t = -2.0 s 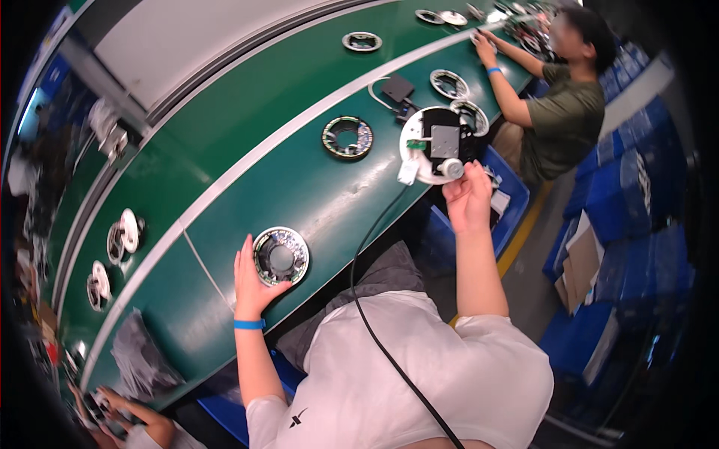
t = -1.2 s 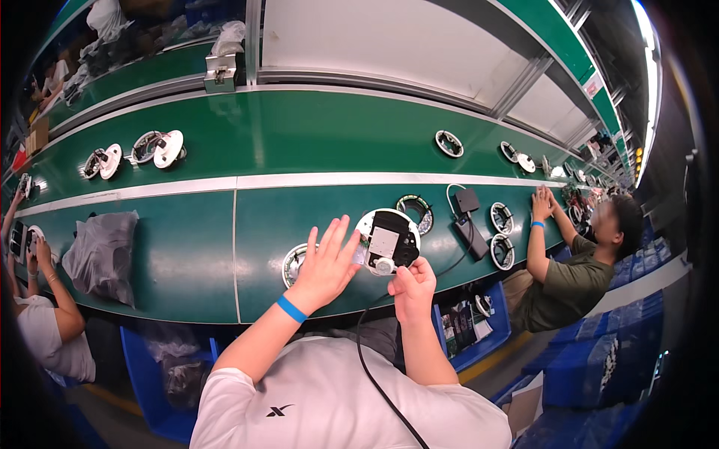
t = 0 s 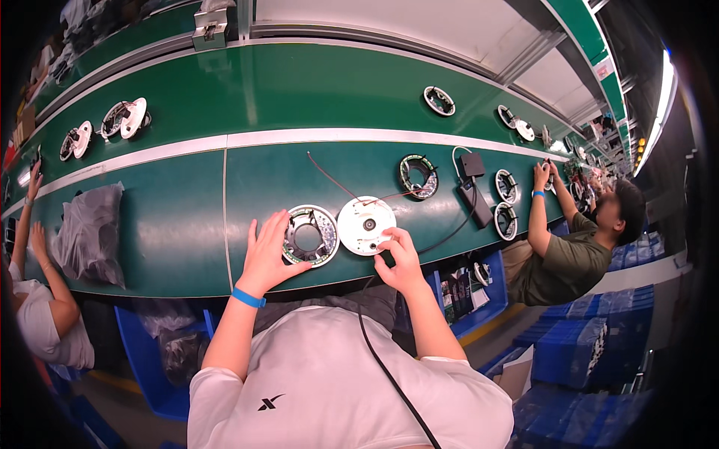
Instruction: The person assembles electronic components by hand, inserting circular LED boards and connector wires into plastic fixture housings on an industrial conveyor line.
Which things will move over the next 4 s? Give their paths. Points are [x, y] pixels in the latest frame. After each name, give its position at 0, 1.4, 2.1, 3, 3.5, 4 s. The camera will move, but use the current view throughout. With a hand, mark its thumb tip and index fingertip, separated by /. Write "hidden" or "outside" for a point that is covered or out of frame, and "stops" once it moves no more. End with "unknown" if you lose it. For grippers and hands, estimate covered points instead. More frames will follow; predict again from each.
white ring housing with LED circuit board: hidden [308, 236] [306, 234] [310, 231] [316, 233] [325, 233]
white round cover with wires: [366, 226] [385, 229] [386, 231] [376, 235] stops
right hand: [380, 256]/[383, 248] [381, 206]/[391, 213] [376, 227]/[383, 223] [366, 227]/[370, 226] [351, 215]/[353, 217] [340, 214]/[345, 214]

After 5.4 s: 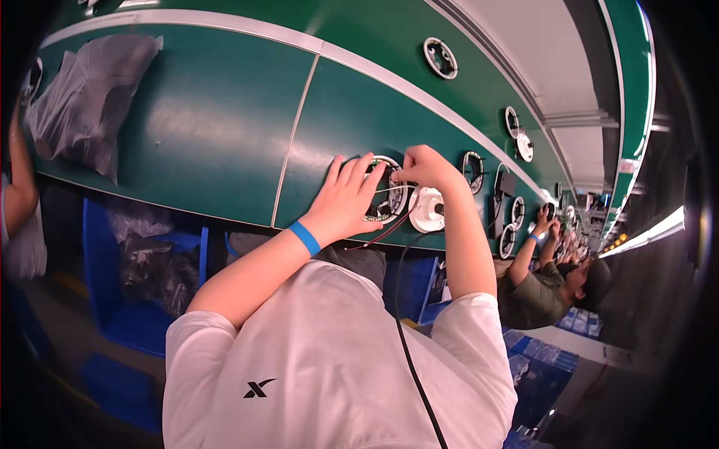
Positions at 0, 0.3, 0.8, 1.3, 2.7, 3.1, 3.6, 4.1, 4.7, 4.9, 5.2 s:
white ring housing with LED circuit board: [440, 57] [440, 57] [425, 50] [378, 75] [350, 118] stops
left hand: [377, 223]/[379, 163] [373, 220]/[374, 158] [376, 223]/[374, 167] [372, 221]/[374, 156] [377, 221]/[383, 162] [377, 220]/[381, 163] [378, 220]/[384, 162] [379, 219]/[385, 161] [389, 246]/[383, 240] [383, 236]/[378, 231] [384, 219]/[378, 214]
right hand: [394, 179]/[411, 174] [390, 177]/[403, 170] [427, 59]/[427, 63] [384, 87]/[386, 89] [414, 200]/[416, 192] [432, 192]/[442, 177] [398, 254]/[390, 246] [396, 249]/[388, 241] [400, 237]/[403, 234] [394, 230]/[397, 225] [390, 214]/[388, 215]

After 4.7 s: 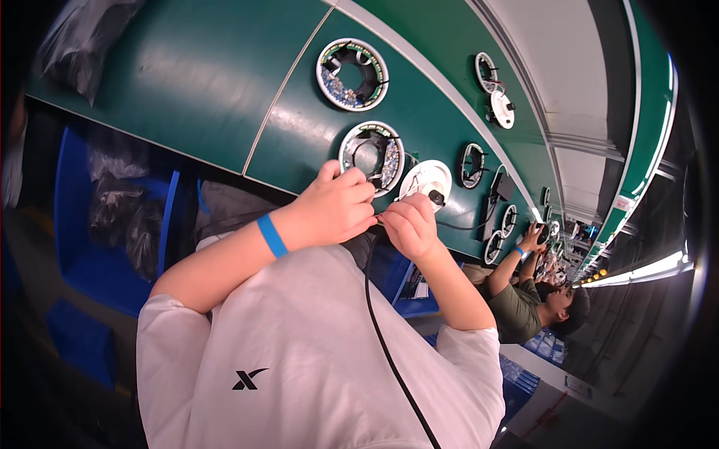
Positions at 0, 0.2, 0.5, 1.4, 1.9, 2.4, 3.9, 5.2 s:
left hand: [369, 223]/[363, 215] [364, 210]/[359, 204] [368, 191]/[363, 185] [362, 194]/[377, 132] stops
right hand: [382, 216]/[387, 212] [378, 206]/[382, 200] [375, 188]/[373, 189] [399, 160]/[403, 160] [398, 161]/[403, 162] [397, 158]/[403, 161] [415, 199]/[407, 188] [382, 185]/[382, 183]

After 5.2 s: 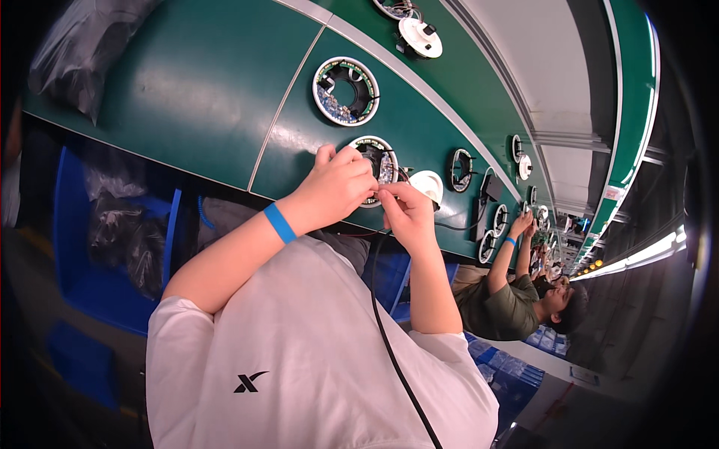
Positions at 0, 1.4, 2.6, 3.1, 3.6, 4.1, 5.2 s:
left hand: [369, 193]/[369, 189] [357, 200]/[369, 158] [351, 198]/[365, 157] [341, 214]/[350, 199] [326, 238]/[326, 232] [331, 250]/[330, 246] [352, 197]/[363, 152]
right hand: [379, 193]/[379, 191] [391, 181]/[393, 181] [392, 169]/[394, 167] [388, 168]/[389, 166] [385, 163]/[385, 162] [371, 217]/[376, 194] [387, 187]/[388, 189]

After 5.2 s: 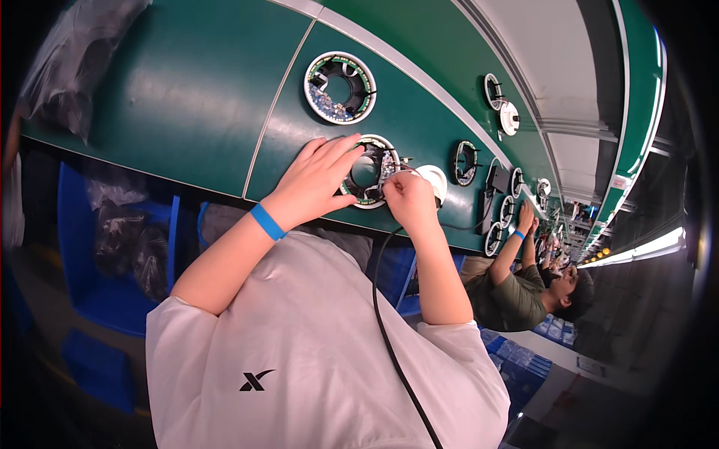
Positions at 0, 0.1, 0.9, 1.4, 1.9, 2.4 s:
white ring housing with LED circuit board: [368, 171] [367, 170] [371, 172] [368, 171] [363, 177] [380, 75]
white round cover with wires: [429, 185] [429, 185] [429, 185] [419, 193] [410, 190] [419, 109]
left hand: [351, 197]/[361, 150] [352, 197]/[360, 151] [355, 198]/[361, 155] [341, 177]/[348, 142] [347, 152]/[341, 149] [369, 37]/[362, 36]
right hand: [388, 184]/[390, 186] [390, 184]/[391, 186] [389, 182]/[392, 186] [444, 197]/[450, 188] [422, 208]/[419, 193] [422, 125]/[421, 114]

